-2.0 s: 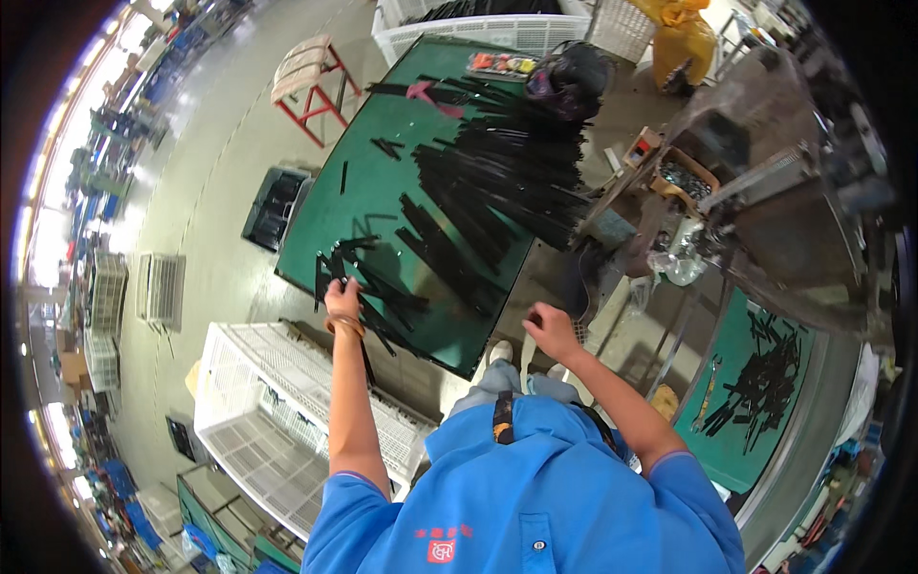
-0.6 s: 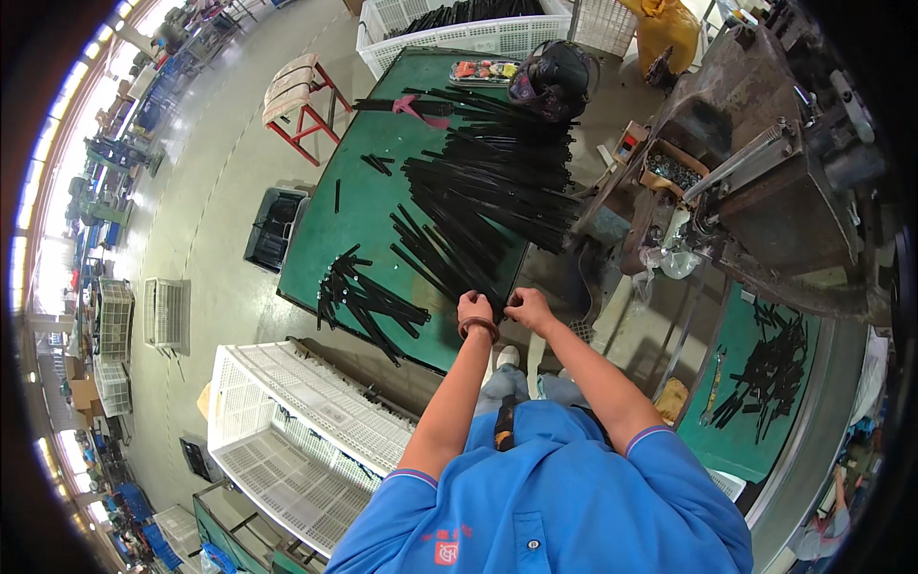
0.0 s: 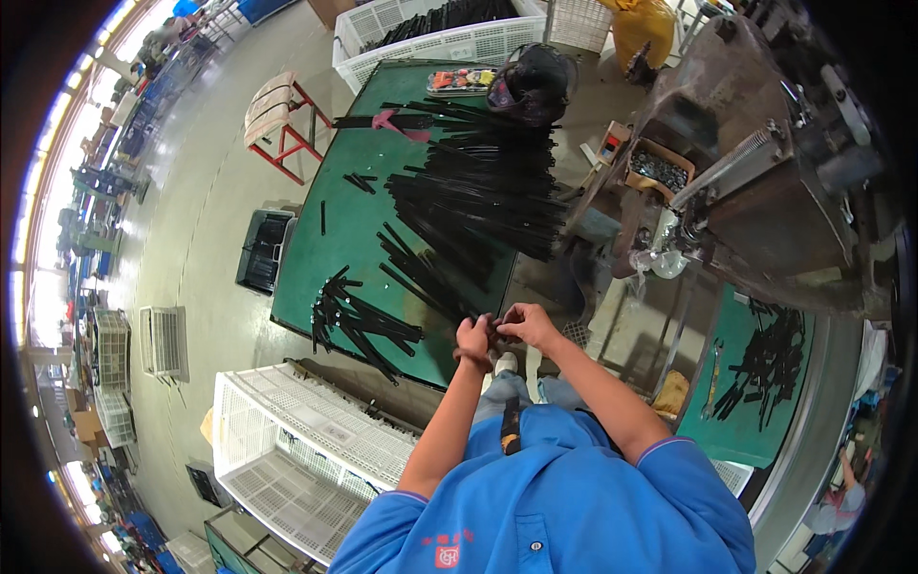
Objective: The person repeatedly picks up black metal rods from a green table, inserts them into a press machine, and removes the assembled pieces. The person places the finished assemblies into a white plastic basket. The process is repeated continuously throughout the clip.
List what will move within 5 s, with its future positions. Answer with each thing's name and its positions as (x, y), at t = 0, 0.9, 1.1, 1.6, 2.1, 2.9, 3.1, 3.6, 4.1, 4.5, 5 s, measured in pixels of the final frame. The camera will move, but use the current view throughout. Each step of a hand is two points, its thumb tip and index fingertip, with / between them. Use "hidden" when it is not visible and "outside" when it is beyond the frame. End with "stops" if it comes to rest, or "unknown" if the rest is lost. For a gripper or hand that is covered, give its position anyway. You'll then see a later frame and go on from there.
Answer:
long black metal rod: (456, 293) (680, 325) (676, 325) (689, 333) (698, 322) (698, 322) (698, 322) (652, 328) (652, 333) (643, 344) (648, 349)
long black metal rod: (450, 297) (607, 295) (604, 294) (523, 318) (647, 309) (637, 320) (638, 318) (638, 325) (655, 327) (635, 333) (629, 334)
left hand: (482, 314)/(485, 316) (608, 326)/(614, 325) (605, 327)/(610, 325) (527, 325)/(533, 314) (653, 317)/(656, 314) (645, 341)/(643, 343) (610, 320)/(608, 294) (618, 309)/(624, 316) (630, 311)/(636, 319) (637, 297)/(638, 303) (621, 298)/(621, 301)
right hand: (501, 328)/(506, 323) (653, 347)/(649, 346) (668, 331)/(667, 330) (652, 249)/(650, 254) (677, 258)/(667, 267) (637, 280)/(630, 290) (641, 280)/(634, 291) (645, 280)/(635, 297) (662, 278)/(652, 296) (633, 330)/(631, 343) (659, 284)/(648, 297)

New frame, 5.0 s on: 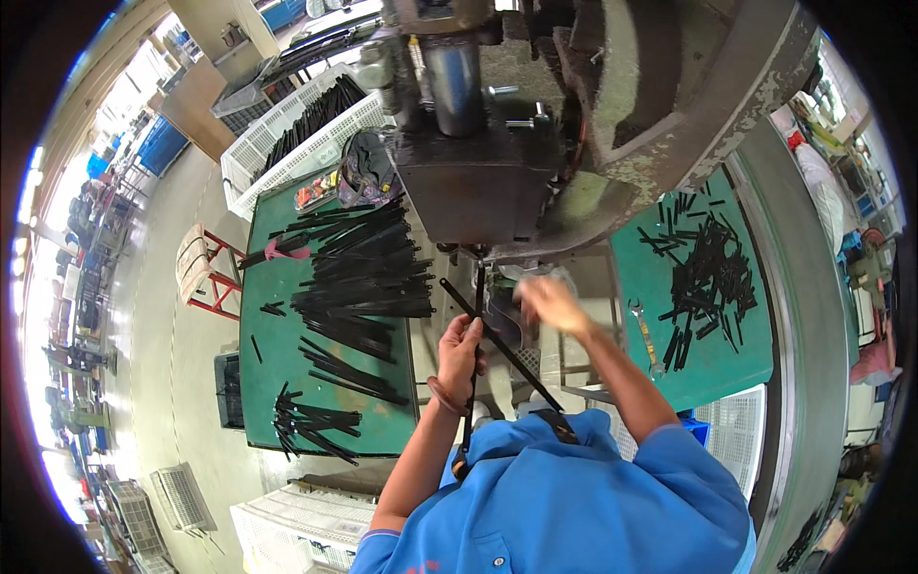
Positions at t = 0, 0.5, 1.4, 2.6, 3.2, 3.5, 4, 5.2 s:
long black metal rod: (472, 359) (491, 360) (503, 365) (501, 366) (474, 370) (470, 373) (466, 374) (457, 384)
long black metal rod: (502, 346) (505, 353) (493, 360) (504, 356) (507, 353) (506, 354) (506, 349) (480, 384)
short black metal link: hidden hidden hidden (521, 285) (498, 285) (505, 288) (515, 268) (462, 293)
short black metal link: hidden hidden hidden hidden (521, 283) (558, 328) (556, 328) (465, 291)
left hand: (476, 320)/(481, 321) (482, 316)/(491, 320) (468, 313)/(477, 321) (480, 316)/(487, 324) (490, 312)/(497, 318) (487, 315)/(496, 321) (489, 310)/(498, 316) (443, 349)/(458, 350)
right hand: (520, 287)/(521, 302) (510, 219)/(510, 210) (508, 260)/(517, 271) (524, 289)/(524, 290) (516, 283)/(520, 296) (561, 317)/(555, 335) (559, 317)/(553, 331) (512, 224)/(514, 216)

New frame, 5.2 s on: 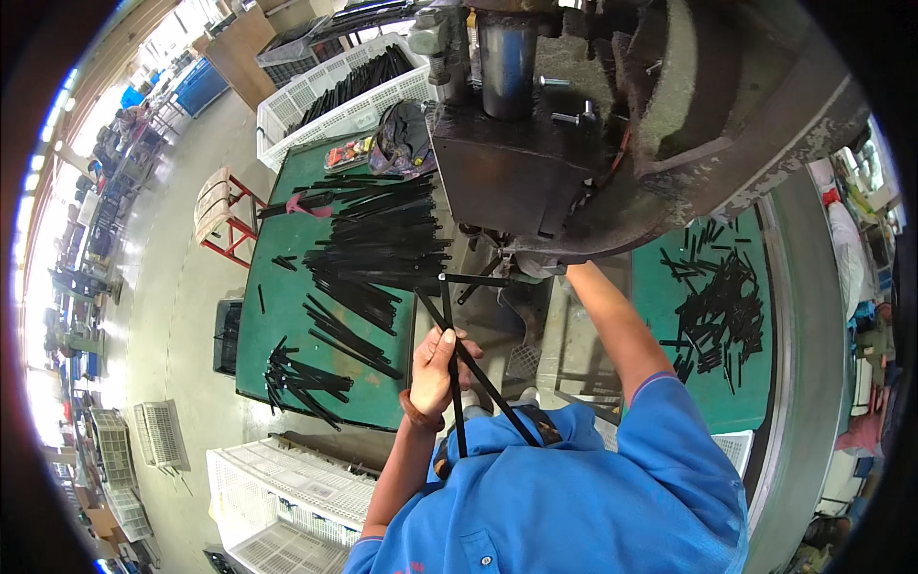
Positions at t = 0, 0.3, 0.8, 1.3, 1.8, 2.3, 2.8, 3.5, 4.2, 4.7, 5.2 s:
long black metal rod: (455, 369) (463, 365) (471, 367) (496, 353) (497, 354) (502, 355) (472, 349) hidden hidden hidden hidden
long black metal rod: (478, 373) (487, 370) (492, 370) (520, 354) (522, 351) (529, 351) (498, 345) hidden hidden hidden hidden
short black metal link: (476, 280) (493, 277) (513, 287) (559, 274) (555, 281) (558, 277) (522, 263) hidden hidden hidden hidden
short black metal link: (479, 277) (479, 277) (481, 280) (475, 280) (476, 280) (476, 277) (439, 278) hidden hidden hidden hidden
left hand: (447, 332)/(462, 335) (461, 327)/(475, 330) (475, 331)/(487, 337) (513, 309)/(523, 317) (518, 310)/(524, 319) (523, 304)/(531, 313) (491, 311)/(494, 314) (308, 393)/(300, 395) (375, 379)/(369, 370) (386, 419)/(383, 413) (389, 411)/(386, 403)
right hand: (538, 221)/(541, 213) (526, 256)/(525, 251) (503, 251)/(506, 267) (570, 268)/(562, 277) (527, 373)/(518, 383) (532, 367)/(519, 375) (505, 366)/(497, 372) (394, 330)/(400, 316) (398, 322)/(402, 314) (401, 324)/(404, 322) (400, 320)/(406, 315)

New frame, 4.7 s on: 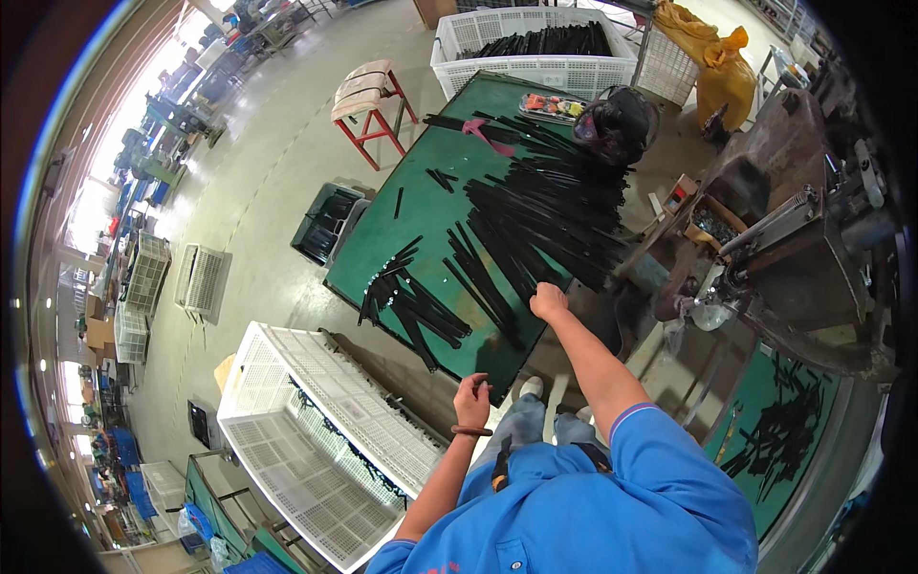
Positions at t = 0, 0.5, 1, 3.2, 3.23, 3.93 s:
long black metal rod: hidden (513, 255) (613, 360) (659, 350) (661, 351) (652, 342)
long black metal rod: hidden (517, 255) (615, 363) (662, 352) (664, 353) (682, 365)
left hand: (485, 383)/(484, 376) (493, 377)/(494, 369) (581, 352)/(583, 341) (663, 335)/(665, 342) (661, 336)/(663, 343) (655, 345)/(655, 342)
right hand: (537, 297)/(540, 296) (540, 292)/(546, 290) (655, 379)/(645, 373) (686, 323)/(685, 323) (687, 324)/(687, 325) (699, 313)/(702, 315)

